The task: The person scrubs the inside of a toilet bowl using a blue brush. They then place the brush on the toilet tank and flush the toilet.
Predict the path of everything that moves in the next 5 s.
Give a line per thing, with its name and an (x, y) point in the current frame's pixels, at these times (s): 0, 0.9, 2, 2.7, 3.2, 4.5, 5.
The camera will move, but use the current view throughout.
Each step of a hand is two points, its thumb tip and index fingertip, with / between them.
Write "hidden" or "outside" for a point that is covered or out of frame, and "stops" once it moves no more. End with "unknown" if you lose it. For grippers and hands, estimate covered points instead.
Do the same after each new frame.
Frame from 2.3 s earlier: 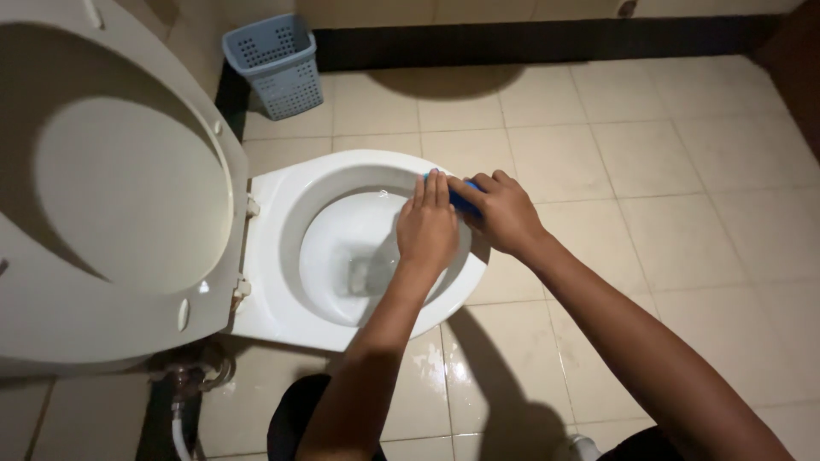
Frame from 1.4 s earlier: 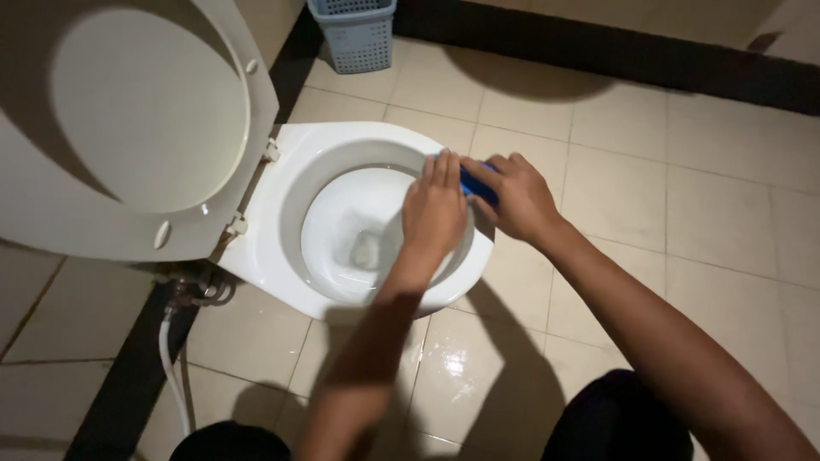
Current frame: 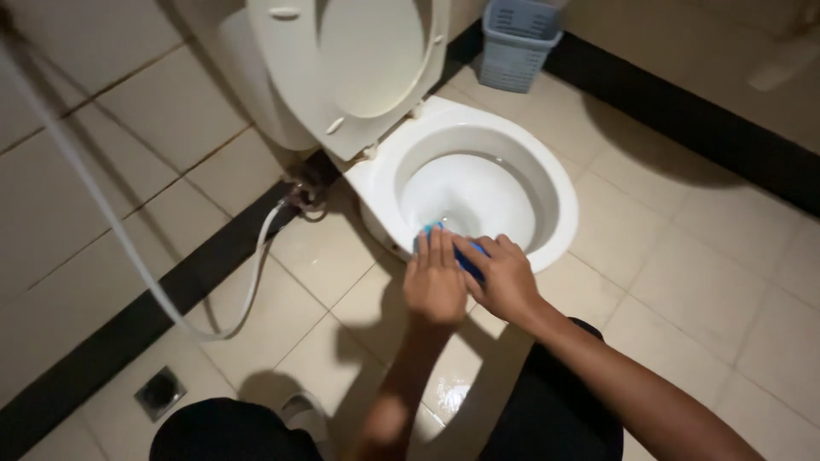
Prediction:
blue scrub brush: (463, 252) (380, 212) (359, 179) (369, 208) (364, 195) (537, 236) (441, 256)
left hand: (462, 270)/(441, 231) (379, 222)/(364, 193) (358, 190)/(343, 159) (367, 218)/(350, 186) (361, 203)/(347, 173) (529, 249)/(521, 212) (433, 262)/(420, 232)
right hand: (464, 277)/(453, 236) (383, 231)/(368, 196) (355, 194)/(344, 157) (372, 225)/(355, 188) (361, 209)/(351, 176) (539, 257)/(536, 218) (440, 270)/(430, 235)

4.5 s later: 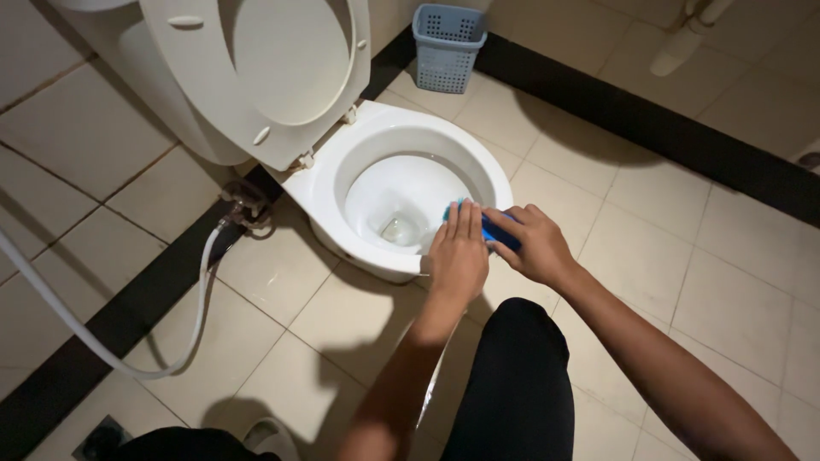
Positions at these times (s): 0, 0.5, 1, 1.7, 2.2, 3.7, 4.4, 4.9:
blue scrub brush: (488, 227) (397, 256) (308, 214) (307, 203) (324, 229) (319, 205) (326, 243) (320, 179)
left hand: (483, 240)/(472, 205) (389, 262)/(374, 234) (305, 219)/(289, 193) (305, 207)/(286, 179) (321, 233)/(302, 207) (317, 210)/(298, 182) (325, 249)/(308, 225) (315, 197)/(303, 163)
right hand: (493, 246)/(486, 209) (397, 270)/(382, 235) (306, 227)/(290, 195) (303, 218)/(286, 182) (326, 246)/(307, 211) (322, 223)/(300, 187) (337, 261)/(312, 225) (329, 201)/(311, 156)

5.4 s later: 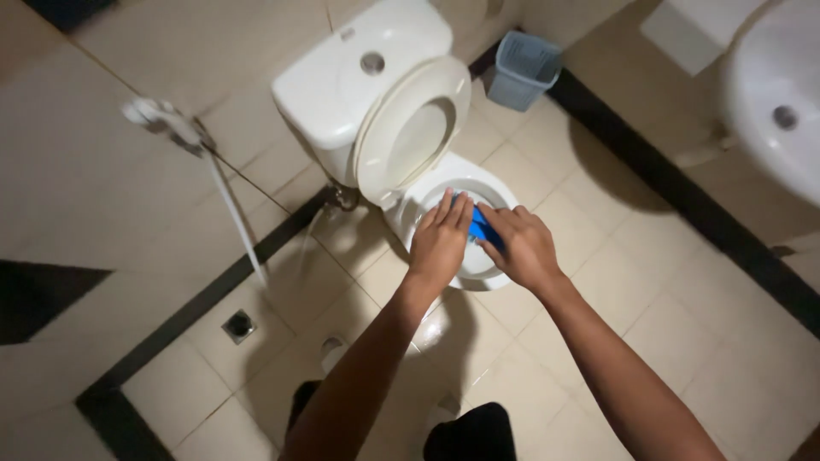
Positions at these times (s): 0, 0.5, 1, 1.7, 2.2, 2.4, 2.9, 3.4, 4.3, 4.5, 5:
blue scrub brush: (477, 224) (720, 303) outside (741, 302) (529, 98) (508, 60) (523, 3) (490, 7) (388, 11) (383, 3) outside
left hand: (459, 228)/(466, 199) (593, 257)/(611, 228) (740, 332)/(755, 315) (605, 252)/(606, 232) (475, 135)/(479, 107) (458, 103)/(468, 79) (465, 55)/(475, 27) (447, 59)/(446, 58) (408, 96)/(407, 59) (408, 98)/(400, 55) (403, 84)/(394, 41)
right hand: (481, 244)/(481, 204) (633, 305)/(650, 243) (780, 410)/outside (683, 277)/(675, 235) (541, 135)/(535, 110) (532, 104)/(522, 81) (537, 59)/(529, 35) (516, 48)/(500, 25) (427, 43)/(415, 23) (422, 34)/(411, 5) (415, 60)/outside

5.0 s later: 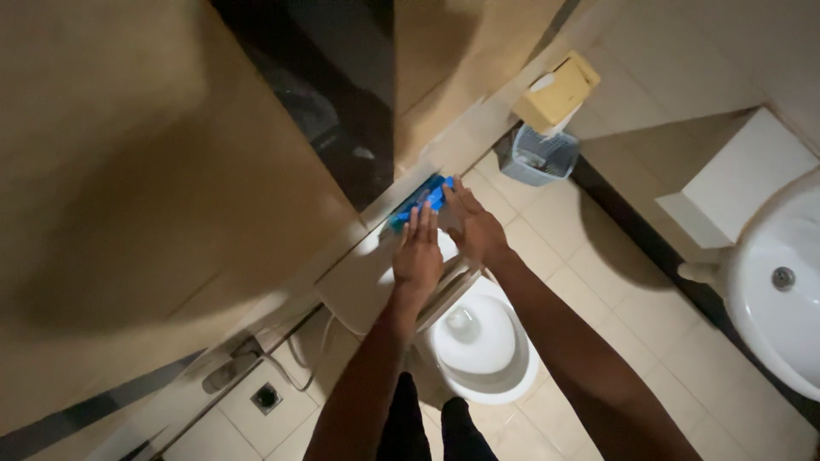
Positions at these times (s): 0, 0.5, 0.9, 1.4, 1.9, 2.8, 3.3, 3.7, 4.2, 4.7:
blue scrub brush: (424, 201) (453, 179) stops
left hand: (435, 244)/(430, 208) (442, 265)/(427, 225) (430, 288)/(413, 248) (421, 294)/(404, 257) (416, 294)/(400, 260) (421, 252)/(426, 229) (426, 255)/(429, 230) (425, 256)/(428, 231) (424, 260)/(426, 231) (427, 247)/(426, 228)
right hand: (450, 233)/(445, 184) (469, 251)/(470, 200) (471, 281)/(481, 225) (465, 295)/(475, 249) (450, 294)/(458, 252) (438, 255)/(435, 227) (430, 251)/(435, 229) (431, 249)/(435, 229) (429, 254)/(434, 230) (430, 247)/(437, 229)

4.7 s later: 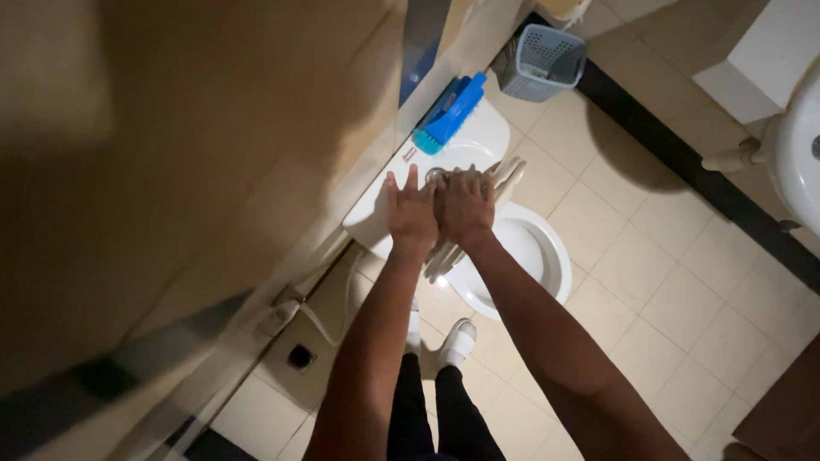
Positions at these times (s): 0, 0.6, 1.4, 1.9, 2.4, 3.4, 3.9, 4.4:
white toilet seat ring: (474, 224) (474, 224) (474, 224) (474, 224) (498, 231) (507, 286) (507, 294) (491, 299)
left hand: (433, 199)/(429, 178) (445, 215)/(435, 179) (449, 240)/(427, 201) (530, 285)/(513, 257) (503, 261)/(495, 237) (535, 338)/(528, 321) (546, 358)/(541, 343) (533, 355)/(531, 346)
right hand: (437, 199)/(442, 179) (471, 201)/(479, 166) (520, 238)/(527, 189) (562, 266)/(560, 221) (538, 243)/(529, 220) (569, 325)/(558, 313) (573, 344)/(565, 335) (557, 344)/(552, 337)

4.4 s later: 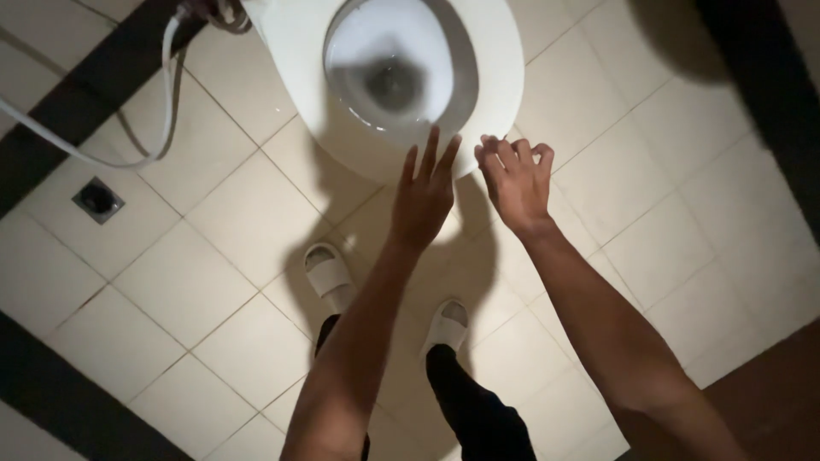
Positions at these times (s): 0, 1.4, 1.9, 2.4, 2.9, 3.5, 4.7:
white toilet seat ring: (397, 67) (444, 65) (444, 65) (444, 65) (444, 65) (444, 65) hidden
white toilet lid: outside outside outside outside outside outside (402, 101)
right hand: (486, 161)/(480, 147) outside outside outside outside outside (491, 204)/(489, 190)

